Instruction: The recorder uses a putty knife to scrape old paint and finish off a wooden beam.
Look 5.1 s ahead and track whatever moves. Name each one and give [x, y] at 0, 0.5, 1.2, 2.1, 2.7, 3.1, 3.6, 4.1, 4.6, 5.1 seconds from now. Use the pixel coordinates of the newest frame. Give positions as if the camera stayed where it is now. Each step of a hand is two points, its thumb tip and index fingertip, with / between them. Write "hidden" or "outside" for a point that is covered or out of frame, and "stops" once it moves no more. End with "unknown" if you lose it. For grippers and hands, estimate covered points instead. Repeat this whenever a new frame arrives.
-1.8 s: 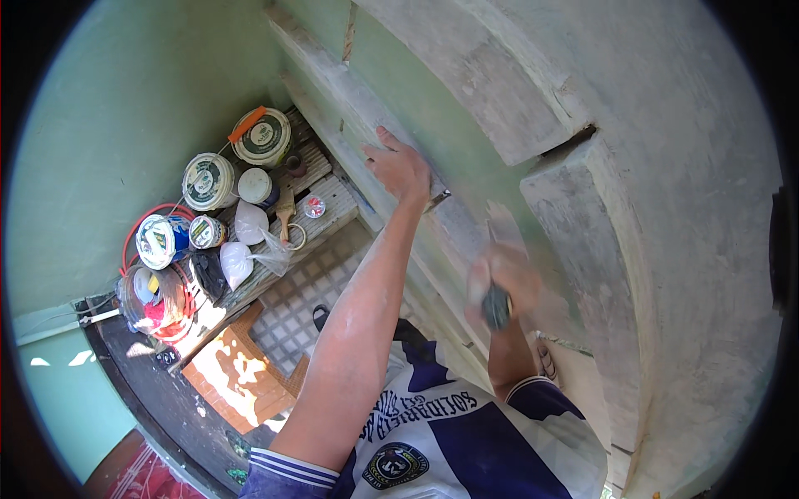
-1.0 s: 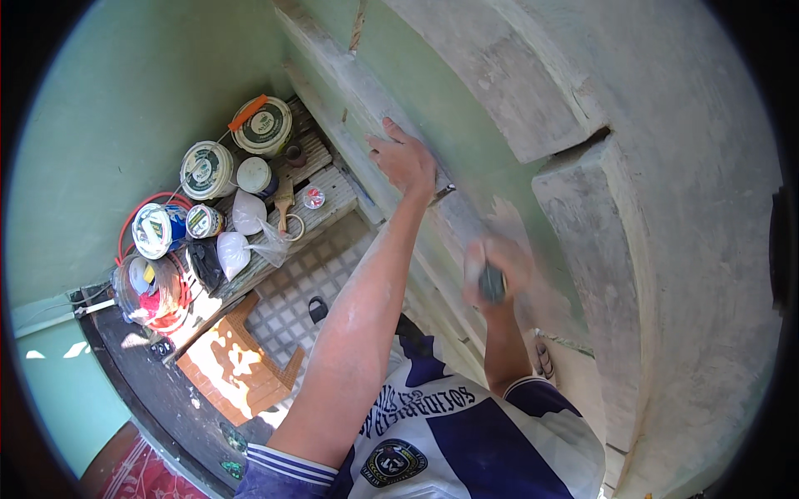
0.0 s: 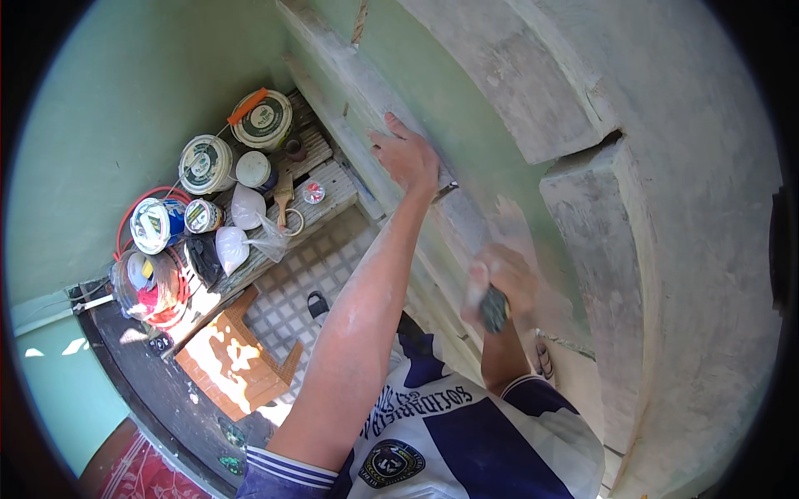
putty knife with dark handle: [493, 284] [497, 299] [496, 292] [500, 308] [476, 260] [487, 267] [486, 253] [491, 280] [491, 297] [494, 283]
right hand: [467, 252]/[473, 261] [471, 260]/[483, 282] [465, 255]/[484, 283] [463, 274]/[480, 284] [461, 246]/[476, 275] [457, 248]/[476, 272] [469, 247]/[488, 277] [473, 260]/[487, 286] [457, 259]/[477, 280] [462, 251]/[483, 281]

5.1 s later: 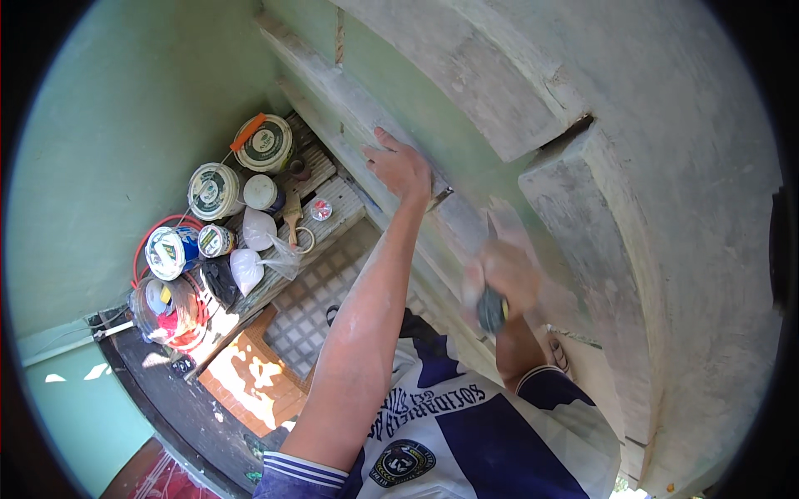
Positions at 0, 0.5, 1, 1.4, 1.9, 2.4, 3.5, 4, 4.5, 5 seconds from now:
putty knife with dark handle: [491, 281] [475, 265] [479, 263] [488, 284] [480, 271] [472, 279] [473, 264] [467, 260] [456, 262] [459, 267]
right hand: [457, 253]/[479, 280] [440, 264]/[463, 283] [460, 265]/[482, 291] [456, 268]/[476, 290] [452, 260]/[474, 283] [445, 269]/[466, 288] [447, 263]/[469, 283] [439, 256]/[461, 275] [426, 262]/[449, 276] [419, 262]/[443, 276]

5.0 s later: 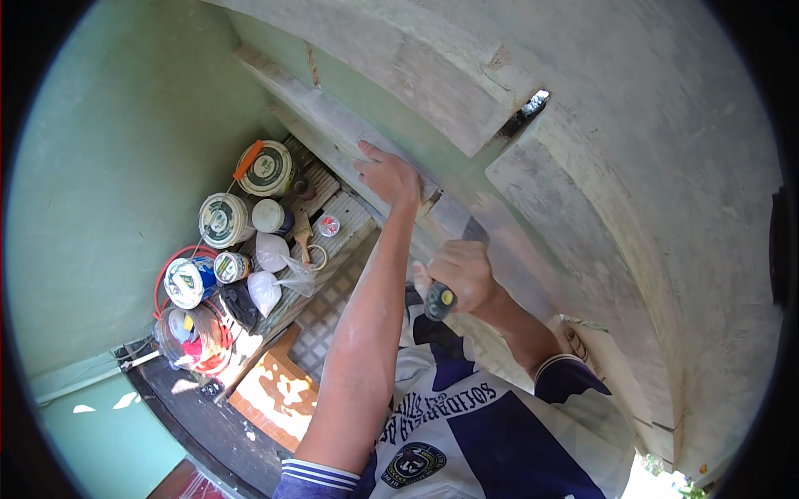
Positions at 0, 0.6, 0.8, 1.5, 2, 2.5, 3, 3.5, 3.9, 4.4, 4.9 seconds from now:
putty knife with dark handle: [456, 268] [448, 264] [454, 271] [516, 286] [512, 250] [504, 243] [500, 254] [505, 260] [498, 250] [502, 258] [529, 261]
right hand: [415, 268]/[440, 279] [403, 270]/[425, 277] [409, 276]/[435, 285] [475, 247]/[484, 267] [487, 231]/[496, 253] [496, 229]/[503, 245] [484, 233]/[494, 246] [486, 230]/[489, 250] [491, 227]/[492, 243] [488, 235]/[489, 247] [500, 236]/[504, 248]

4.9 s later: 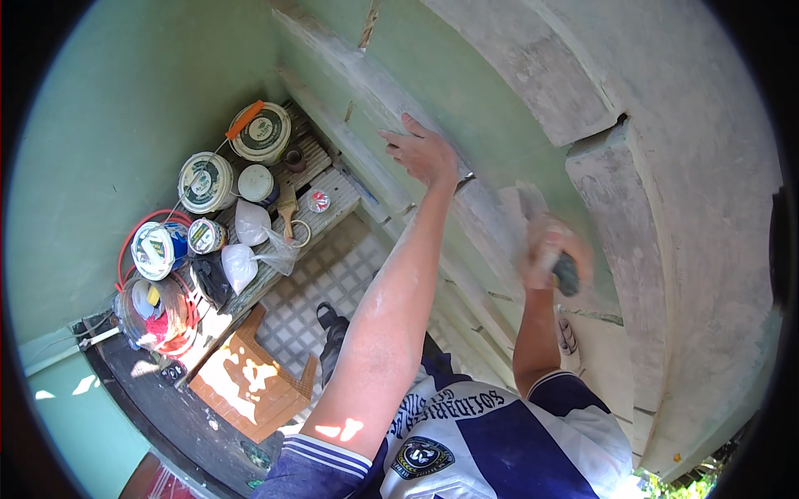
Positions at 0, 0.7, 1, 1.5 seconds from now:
putty knife with dark handle: [551, 249] [540, 240] [540, 243] [516, 257]
right hand: [527, 224]/[528, 237] [526, 223]/[529, 227] [528, 225]/[530, 236] [505, 230]/[511, 250]

